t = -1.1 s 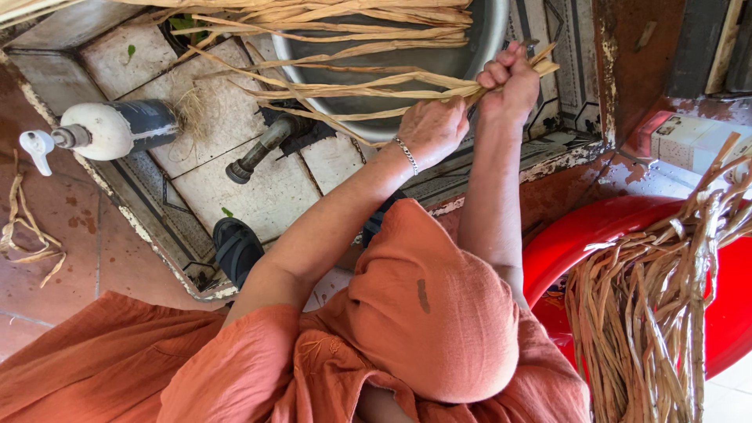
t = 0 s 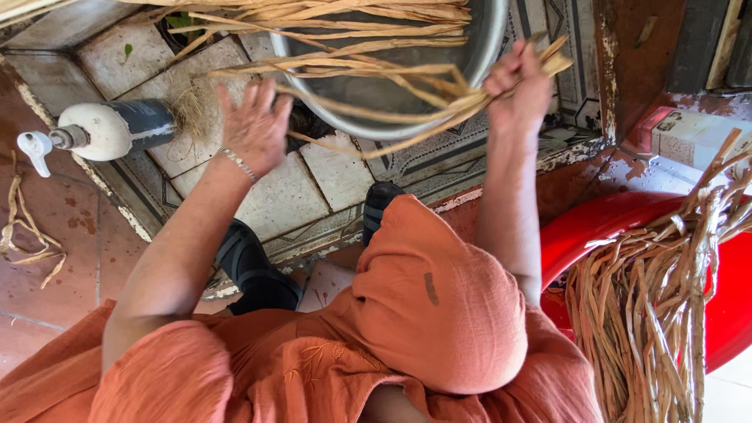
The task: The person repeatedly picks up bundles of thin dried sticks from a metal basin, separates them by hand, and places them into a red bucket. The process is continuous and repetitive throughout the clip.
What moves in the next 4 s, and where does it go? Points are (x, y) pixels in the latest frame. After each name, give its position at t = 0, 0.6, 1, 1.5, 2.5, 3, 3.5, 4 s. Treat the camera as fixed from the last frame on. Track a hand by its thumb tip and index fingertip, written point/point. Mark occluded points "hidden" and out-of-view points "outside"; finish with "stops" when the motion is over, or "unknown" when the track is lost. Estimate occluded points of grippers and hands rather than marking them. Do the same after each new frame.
small bundle of dried tan stalks: (411, 94) (360, 111) (357, 115) (346, 102) (404, 88) (452, 67) (393, 62) (352, 99)
left hand: (273, 129)/(283, 97) (357, 91)/(354, 80) (351, 73)/(354, 65) (403, 81)/(390, 64) (411, 137)/(402, 135) (315, 164)/(306, 170) (357, 77)/(363, 50) (354, 104)/(351, 86)
right hand: (539, 49)/(519, 44) (443, 41)/(459, 26) (435, 57)/(435, 60) (442, 52)/(445, 41) (546, 22)/(531, 18) (626, 19)/(621, 13) (524, 23)/(515, 14) (423, 40)/(430, 39)

